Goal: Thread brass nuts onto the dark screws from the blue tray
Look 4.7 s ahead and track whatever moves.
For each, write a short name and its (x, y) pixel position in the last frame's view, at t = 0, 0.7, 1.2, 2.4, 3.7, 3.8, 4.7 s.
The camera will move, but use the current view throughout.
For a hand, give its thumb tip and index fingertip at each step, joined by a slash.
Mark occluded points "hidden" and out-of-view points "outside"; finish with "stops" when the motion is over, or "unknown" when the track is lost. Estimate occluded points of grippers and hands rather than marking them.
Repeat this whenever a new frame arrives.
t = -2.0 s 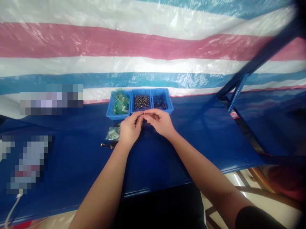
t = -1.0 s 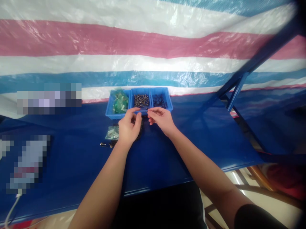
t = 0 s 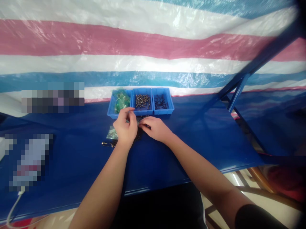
small clear bag with green contents: (140, 121) (149, 117) (145, 113) stops
left hand: (131, 112)/(133, 109) (142, 114)/(144, 118) (141, 111)/(140, 114) (140, 111)/(140, 113) (141, 112)/(140, 112) (141, 112)/(140, 112) (143, 115)/(142, 116)
right hand: (142, 126)/(138, 128) (154, 108)/(154, 110) (150, 109)/(150, 106) (151, 109)/(152, 111) (151, 110)/(150, 110) (150, 110)/(150, 111) (152, 108)/(152, 110)

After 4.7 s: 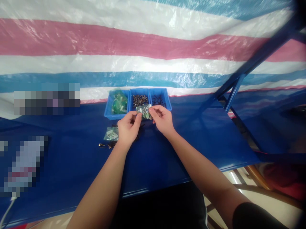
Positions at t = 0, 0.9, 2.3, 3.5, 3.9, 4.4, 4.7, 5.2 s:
small clear bag with green contents: (144, 113) (143, 113) (144, 113) (143, 114) (144, 114) (144, 114) (147, 118) (143, 113)
left hand: (141, 115)/(140, 116) (136, 114)/(134, 110) (140, 114)/(138, 112) (140, 115)/(137, 112) (140, 115)/(138, 112) (142, 117)/(135, 107) (146, 119)/(143, 112) (139, 113)/(136, 113)

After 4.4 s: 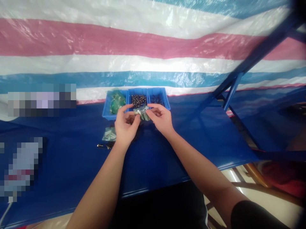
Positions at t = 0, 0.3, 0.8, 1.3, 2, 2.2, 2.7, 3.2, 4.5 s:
left hand: (141, 116)/(133, 107) (144, 118)/(142, 111) (137, 113)/(134, 113) (139, 112)/(137, 116) (136, 112)/(136, 113) (136, 112)/(136, 113) (134, 112)/(137, 112) (137, 113)/(131, 106) (140, 114)/(135, 112)
right hand: (146, 111)/(147, 106) (147, 112)/(145, 107) (146, 110)/(147, 111) (147, 108)/(148, 109) (145, 111)/(148, 113) (145, 112)/(147, 113) (149, 107)/(148, 110) stops

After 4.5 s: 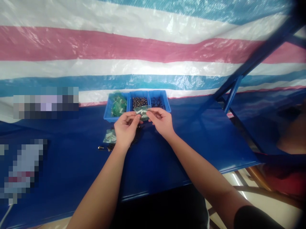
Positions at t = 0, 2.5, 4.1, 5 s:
small clear bag with green contents: (142, 113) (118, 131) stops
small dark blue screw: hidden hidden (141, 124) (145, 115)
right hand: (147, 113)/(148, 111) (148, 115)/(146, 115) (145, 128)/(142, 128) (146, 117)/(143, 113)

